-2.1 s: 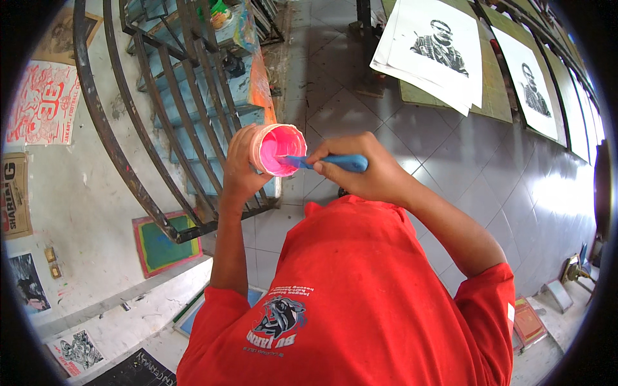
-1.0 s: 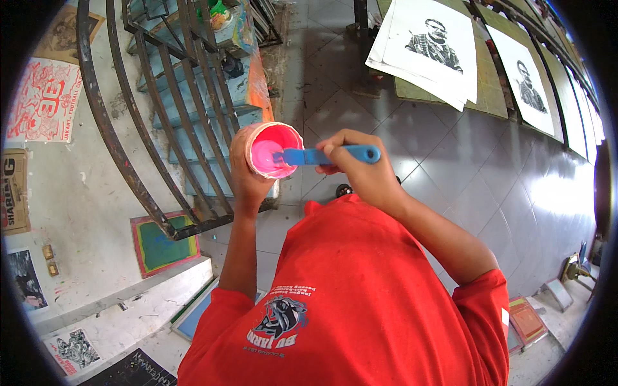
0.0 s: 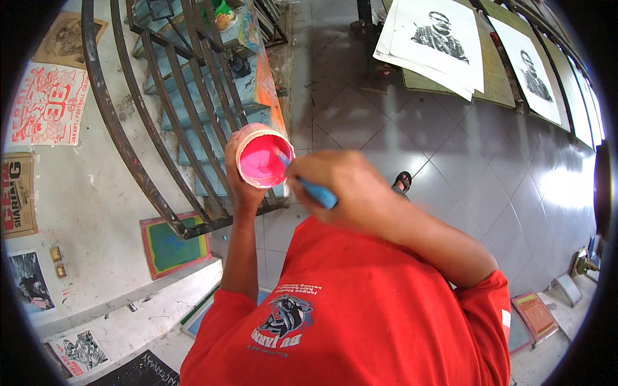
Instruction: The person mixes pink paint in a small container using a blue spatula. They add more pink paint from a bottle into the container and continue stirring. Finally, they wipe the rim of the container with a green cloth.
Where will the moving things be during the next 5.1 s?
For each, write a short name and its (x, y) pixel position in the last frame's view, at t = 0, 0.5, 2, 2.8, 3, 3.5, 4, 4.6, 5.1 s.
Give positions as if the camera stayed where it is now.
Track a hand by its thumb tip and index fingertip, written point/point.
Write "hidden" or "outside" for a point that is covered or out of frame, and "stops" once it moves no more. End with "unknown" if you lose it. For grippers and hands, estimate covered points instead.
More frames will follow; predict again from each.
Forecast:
small tub of pink paint: (264, 156) (253, 153) (260, 156) (269, 148) (270, 150) (260, 146) (253, 149) (254, 127) (255, 109)
blue spatula: (309, 184) (300, 161) (301, 158) (324, 133) (319, 125) (307, 150) (297, 152) (288, 141) (300, 90)
left hand: (282, 166)/(235, 140) (274, 172)/(234, 139) (284, 169)/(246, 135) (280, 159)/(248, 132) (279, 157)/(245, 133) (271, 152)/(238, 127) (270, 160)/(232, 133) unknown
right hand: (296, 186)/(299, 176) (293, 179)/(286, 166) (287, 166)/(285, 159) (317, 128)/(314, 133) (316, 123)/(310, 126) (294, 154)/(288, 146) (284, 165)/(280, 153) (277, 147)/(274, 141) (289, 95)/(283, 89)

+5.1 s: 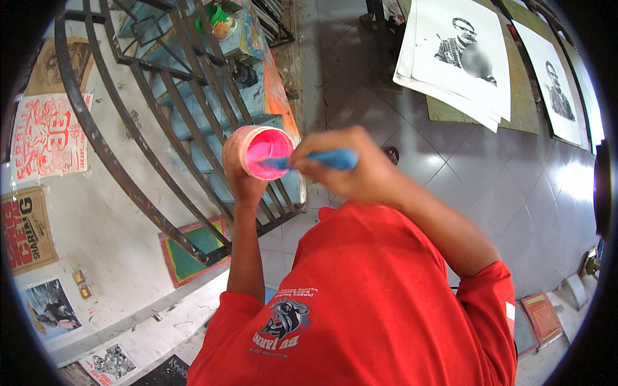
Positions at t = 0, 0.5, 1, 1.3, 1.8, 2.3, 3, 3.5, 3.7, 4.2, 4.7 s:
small tub of pink paint: (266, 152) (270, 87) (280, 51) (289, 7) outside outside outside outside outside outside outside
blue spatula: (315, 160) (329, 49) (301, 32) (314, 1) outside outside outside outside outside outside outside
green cloth: hidden hidden outside outside outside outside outside outside outside (463, 4) outside
left hand: (277, 157)/(247, 132) (289, 98)/(252, 68) (296, 66)/(269, 38) (304, 25)/(292, 2) outside outside outside outside outside outside outside
right hand: (303, 168)/(296, 161) (323, 46)/(322, 50) (295, 51)/(316, 25) (326, 74)/(341, 55) outside outside outside outside outside (460, 2)/outside outside

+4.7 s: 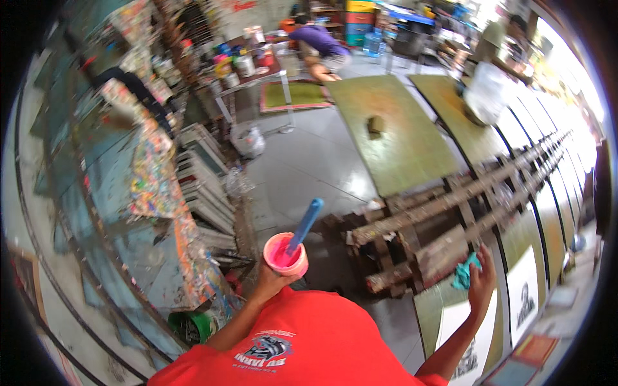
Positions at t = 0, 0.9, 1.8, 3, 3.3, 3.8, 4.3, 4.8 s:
small tub of pink paint: (286, 256) (196, 166) (189, 110) (190, 107) (202, 128) (258, 218) (403, 287) (438, 317)
blue spatula: (304, 227) (194, 132) (175, 97) (168, 88) (174, 110) (219, 216) (422, 322) (465, 337)
pink paint bottle: hidden hidden (131, 47) hidden hidden hidden (229, 260) outside
white bottle cap: hidden hidden (127, 42) hidden hidden hidden (222, 266) outside
left hand: (302, 272)/(288, 243) (218, 183)/(202, 169) (199, 117)/(185, 125) (201, 111)/(187, 127) (211, 128)/(198, 152) (254, 205)/(268, 251) (371, 292)/(415, 292) (414, 326)/(442, 305)
right hand: (471, 265)/(480, 247) (248, 132)/(246, 134) (139, 53)/(138, 52) (125, 70)/(123, 66) (146, 110)/(139, 107) (221, 183)/(210, 187) (226, 261)/(217, 272) outside

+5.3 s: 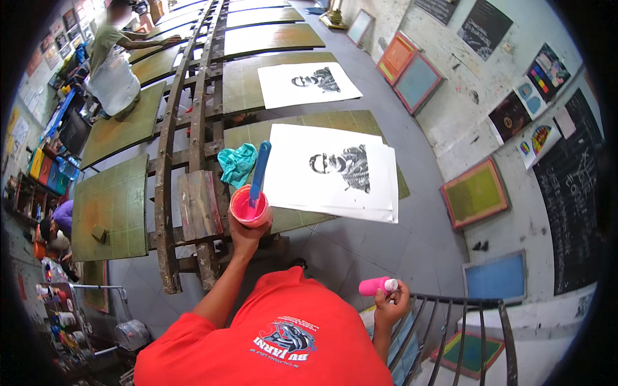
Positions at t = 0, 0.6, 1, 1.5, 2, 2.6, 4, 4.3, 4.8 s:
pink paint bottle: (377, 287) (393, 222) (342, 260) (288, 268) (277, 269) (275, 266) (250, 240) (247, 243) (254, 245)
white bottle cap: (391, 285) (389, 219) (332, 249) (295, 254) (280, 257) (279, 254) (270, 211) (266, 215) (271, 219)
left hand: (271, 222)/(244, 198) (295, 242)/(257, 235) (349, 268)/(322, 250) (304, 272)/(283, 254) (297, 275)/(277, 255) (296, 272)/(273, 252) (262, 252)/(239, 237) (259, 254)/(238, 239) (266, 255)/(245, 239)
right hand: (377, 289)/(396, 281) (378, 238)/(387, 212) (340, 266)/(329, 240) (298, 259)/(294, 246) (292, 260)/(275, 253) (290, 253)/(276, 248) (260, 222)/(261, 216) (257, 225)/(259, 219) (264, 230)/(267, 225)

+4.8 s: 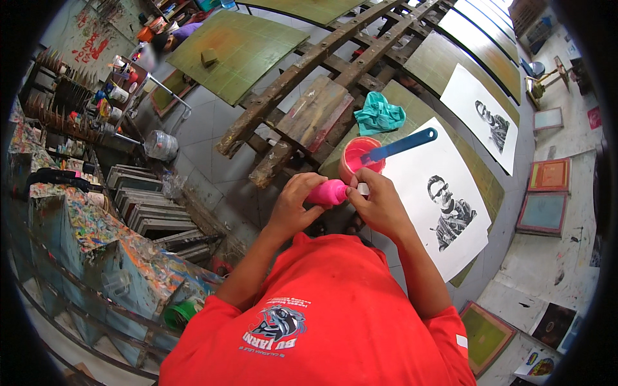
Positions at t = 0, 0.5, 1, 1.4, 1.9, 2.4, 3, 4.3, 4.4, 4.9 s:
pink paint bottle: (327, 193) (312, 188) (328, 179) (346, 154) (369, 137) (370, 137) (369, 137) (377, 135) (376, 137) (374, 152)
white bottle cap: (363, 189) (334, 180) (360, 164) (425, 163) (441, 156) (442, 156) (438, 160) (446, 157) (447, 157) (451, 145)
left hand: (325, 206)/(325, 178) (330, 197)/(323, 170) (336, 187)/(330, 162) (323, 174)/(325, 146) (319, 169)/(328, 143) (318, 167)/(329, 142) (311, 164)/(331, 140) (323, 167)/(328, 138) (326, 168)/(326, 139) (336, 178)/(333, 149)
right hand: (348, 190)/(354, 188) (348, 174)/(355, 170) (361, 151)/(370, 146) (383, 167)/(391, 167) (389, 176)/(394, 177) (391, 178)/(397, 178) (384, 178)/(389, 179) (384, 175)/(387, 176) (385, 173)/(387, 175) (369, 156)/(374, 159)

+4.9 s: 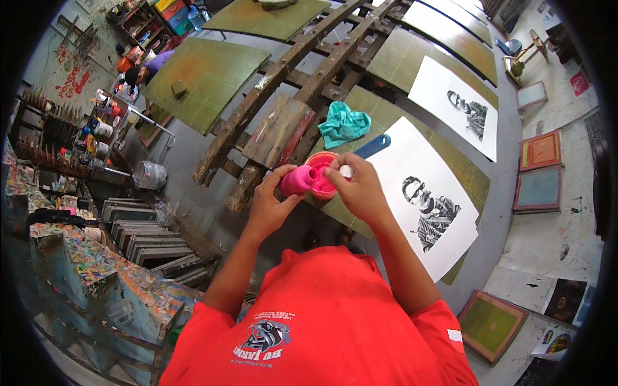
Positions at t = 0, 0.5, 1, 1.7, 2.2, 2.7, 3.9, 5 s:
blue spatula: (369, 149) (369, 149) (369, 149) (369, 149) (369, 149) (369, 149) (346, 158) (333, 148)
pink paint bottle: (298, 179) (277, 201) (230, 236) (227, 304) (236, 351) (226, 349) (213, 346) (213, 346)
white bottle cap: (346, 172) (289, 207) (199, 260) (219, 346) (225, 364) (223, 350) (207, 355) hidden
left hand: (301, 196)/(294, 169) (300, 195)/(291, 170) (301, 197)/(285, 174) (296, 228)/(271, 211) (270, 287)/(254, 287) (236, 327)/(231, 337) (309, 246)/(276, 214) (341, 199)/(318, 167)
right hand: (327, 173)/(333, 174) (308, 173)/(318, 166) (301, 167)/(312, 159) (282, 211)/(273, 205) (251, 300)/(221, 287) (273, 278)/(256, 250) (356, 127)/(352, 142) (306, 136)/(323, 157)

